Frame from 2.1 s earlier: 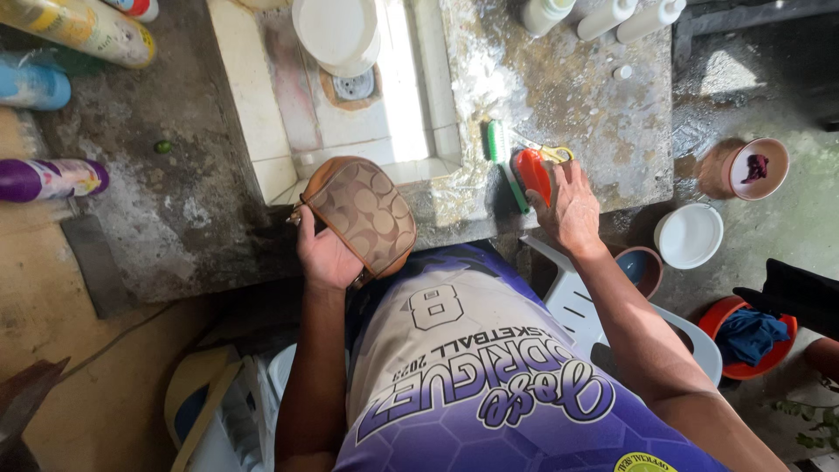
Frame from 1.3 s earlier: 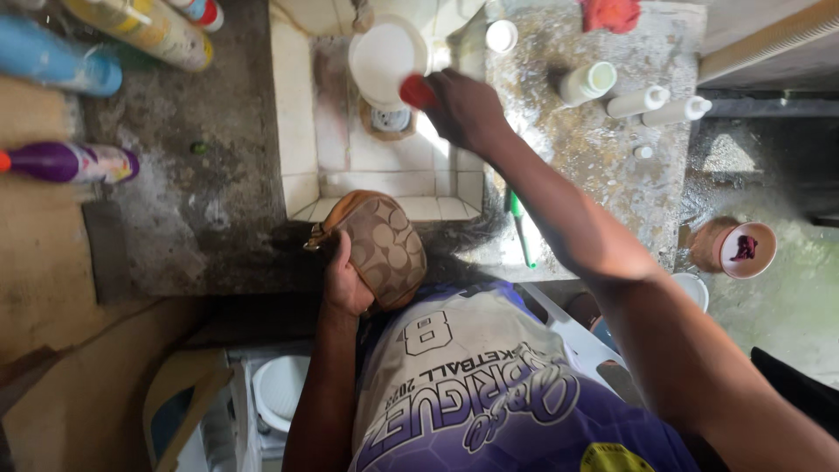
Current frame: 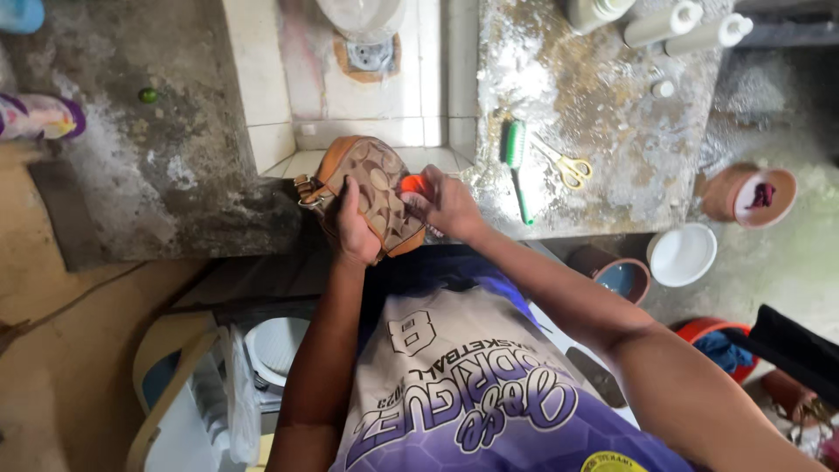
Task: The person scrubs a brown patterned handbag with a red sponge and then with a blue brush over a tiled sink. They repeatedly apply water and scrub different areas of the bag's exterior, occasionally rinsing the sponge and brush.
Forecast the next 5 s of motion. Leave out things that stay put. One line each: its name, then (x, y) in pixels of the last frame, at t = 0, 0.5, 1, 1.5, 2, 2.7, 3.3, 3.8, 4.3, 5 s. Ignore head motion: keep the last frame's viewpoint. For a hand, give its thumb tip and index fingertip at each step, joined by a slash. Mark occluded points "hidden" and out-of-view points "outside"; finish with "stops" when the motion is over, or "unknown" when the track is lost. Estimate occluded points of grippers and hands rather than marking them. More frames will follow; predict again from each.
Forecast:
brown patterned handbag: (368, 194) (372, 198) (376, 199) (372, 198) (349, 207) (349, 202) (353, 202) (354, 209) (334, 208) (339, 195)
red scrub brush: (416, 187) (403, 168) (423, 187) (441, 199) (416, 185) (383, 178) (392, 194) (413, 149) (406, 167) (397, 192)
left hand: (348, 181)/(363, 166) (350, 186)/(365, 169) (351, 185)/(368, 168) (344, 185)/(372, 169) (309, 192)/(345, 174) (319, 182)/(359, 173) (321, 183)/(354, 173) (331, 191)/(351, 179) (314, 203)/(322, 182) (366, 194)/(362, 211)
right hand: (392, 190)/(419, 186) (401, 178)/(421, 173) (404, 188)/(424, 179) (440, 213)/(450, 202) (409, 195)/(416, 182) (378, 193)/(395, 176) (391, 210)/(401, 188) (418, 163)/(419, 150) unknown

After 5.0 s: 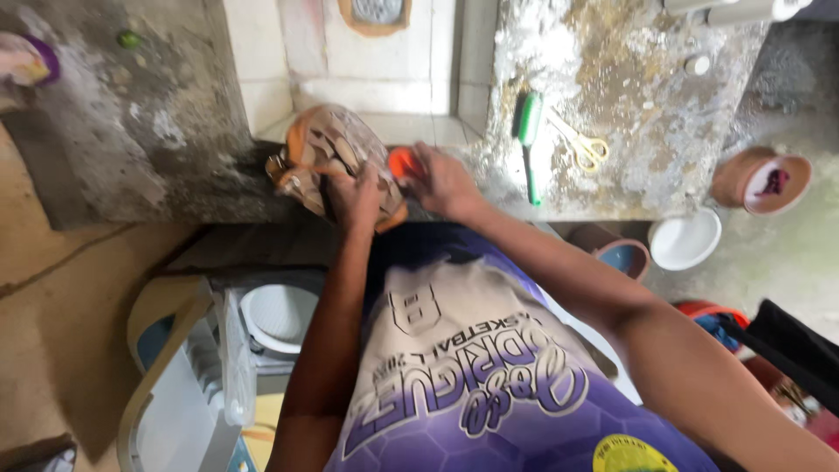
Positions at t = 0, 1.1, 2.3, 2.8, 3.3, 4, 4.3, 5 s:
brown patterned handbag: (341, 164) (342, 164) (340, 163) (348, 165) (354, 167) stops
red scrub brush: (402, 164) (395, 146) (383, 132) (368, 73) outside (358, 101) (394, 146) (428, 147)
left hand: (369, 164)/(364, 182) (374, 167)/(371, 169) (374, 165)/(373, 162) (359, 156)/(366, 157) (357, 152)/(364, 151) (366, 158)/(372, 156) (362, 155)/(369, 158) (358, 152)/(368, 151)
right hand: (390, 173)/(406, 145) (381, 156)/(399, 141) (376, 148)/(394, 133) unknown

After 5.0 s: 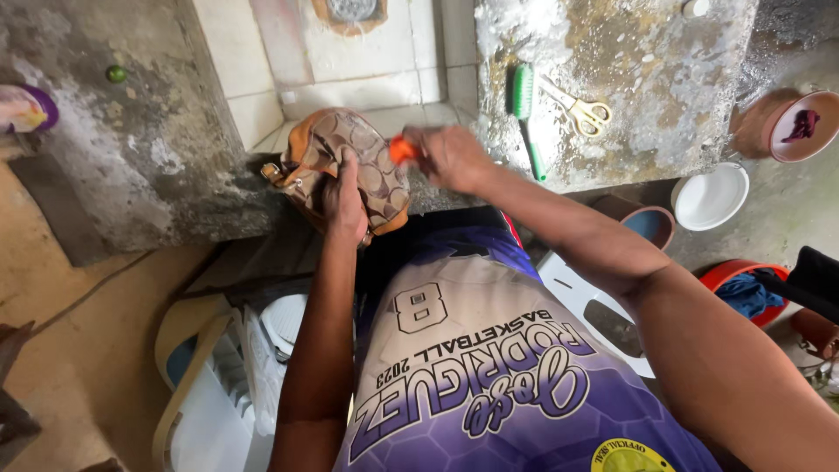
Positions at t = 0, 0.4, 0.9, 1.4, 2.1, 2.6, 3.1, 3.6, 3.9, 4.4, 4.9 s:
brown patterned handbag: (347, 168) (345, 168) (345, 164) (373, 158) (371, 172) (346, 172) (349, 172) (356, 169) (355, 168) (356, 156) (354, 155)
red scrub brush: (402, 151) (388, 151) (459, 135) (492, 141) (373, 65) stops
left hand: (345, 153)/(357, 149) (340, 152)/(352, 147) (326, 169)/(333, 144) (331, 148)/(356, 116) (348, 147)/(364, 126) (346, 163)/(359, 153) (352, 160)/(362, 150) (347, 160)/(359, 150) (337, 155)/(340, 132) (337, 150)/(350, 124) (364, 150)/(361, 130)
right hand: (398, 168)/(397, 150) (384, 168)/(387, 150) (460, 152)/(468, 125) (454, 163)/(474, 109) (393, 182)/(426, 49) (395, 173)/(394, 121) (396, 141)/(397, 123) (396, 185)/(395, 130) (403, 174)/(403, 113) (405, 180)/(393, 122) (402, 217)/(378, 160)

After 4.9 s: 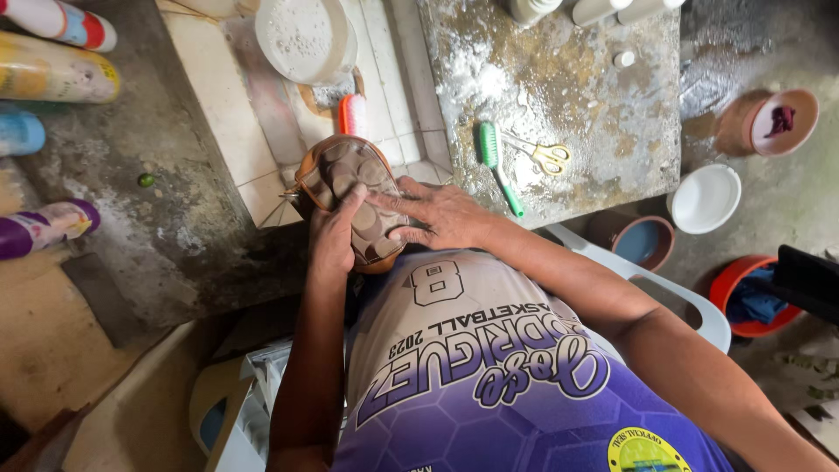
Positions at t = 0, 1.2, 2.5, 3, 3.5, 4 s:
brown patterned handbag: (351, 197) (347, 172) (369, 163) (362, 161) (358, 163) (376, 155)
left hand: (359, 191)/(357, 177) (341, 172)/(336, 157) (366, 163)/(372, 148) (354, 159)/(351, 144) (350, 159)/(347, 143) (371, 151)/(375, 138)
right hand: (394, 242)/(371, 197) (467, 9)/outside (420, 169)/(391, 137) (464, 48)/outside (463, 11)/outside (427, 164)/(399, 129)

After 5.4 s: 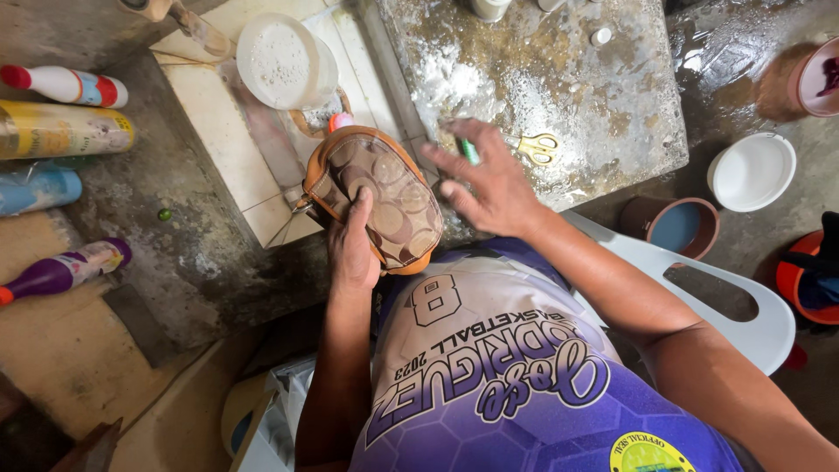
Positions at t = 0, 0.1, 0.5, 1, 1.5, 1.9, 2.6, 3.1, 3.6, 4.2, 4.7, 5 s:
brown patterned handbag: (375, 197) (374, 199) (373, 202) (367, 193) (371, 186) (364, 207) (353, 203) (315, 184) (321, 194) (304, 195) (313, 203) (331, 226)
light blue long-handled brush: hidden hidden hidden hidden hidden hidden hidden hidden hidden hidden outside (399, 182)
green and white handled brush: (471, 155) (471, 155) (471, 155) (471, 155) (471, 155) (471, 155) (469, 158) (490, 148) (483, 145) stops
left hand: (362, 197)/(361, 176) (364, 196)/(367, 178) (359, 200)/(361, 180) (352, 190)/(352, 169) (355, 184)/(355, 167) (351, 202)/(347, 186) (344, 203)/(346, 184) (301, 185)/(308, 170) (314, 194)/(316, 173) (286, 192)/(289, 181) (314, 224)/(310, 195) (323, 227)/(321, 205)
right hand: (444, 189)/(427, 148) (424, 207)/(402, 175) (437, 133)/(428, 99) outside (451, 148)/(430, 121) (495, 183)/(510, 166) (485, 165)/(487, 140) (464, 120)/(483, 80) outside outside outside (428, 109)/(410, 116)

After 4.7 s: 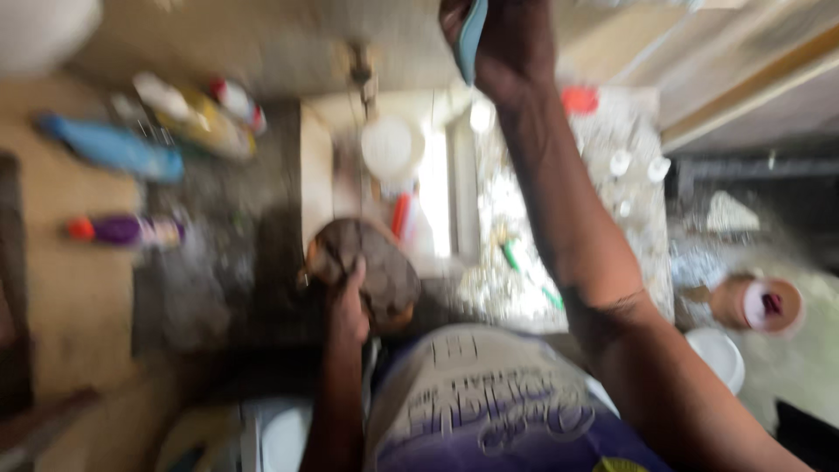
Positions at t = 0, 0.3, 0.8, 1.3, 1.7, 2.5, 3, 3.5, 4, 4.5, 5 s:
brown patterned handbag: (364, 269) (375, 291) (369, 279) (371, 296) (375, 289) (373, 284) stops
light blue long-handled brush: (469, 37) (471, 262) (450, 259) (419, 227) (397, 204) (406, 253) (419, 266) (410, 250) (418, 256) (418, 252) (412, 252)
left hand: (363, 286)/(362, 262) (371, 290)/(369, 272) (376, 279)/(377, 273) (376, 294)/(379, 289) (384, 284)/(378, 270) (385, 279)/(386, 271) stops
right hand: outside (483, 216)/(466, 218) (444, 262)/(450, 250) (371, 159)/(374, 151) (410, 211)/(406, 187) (408, 283)/(402, 256) stops

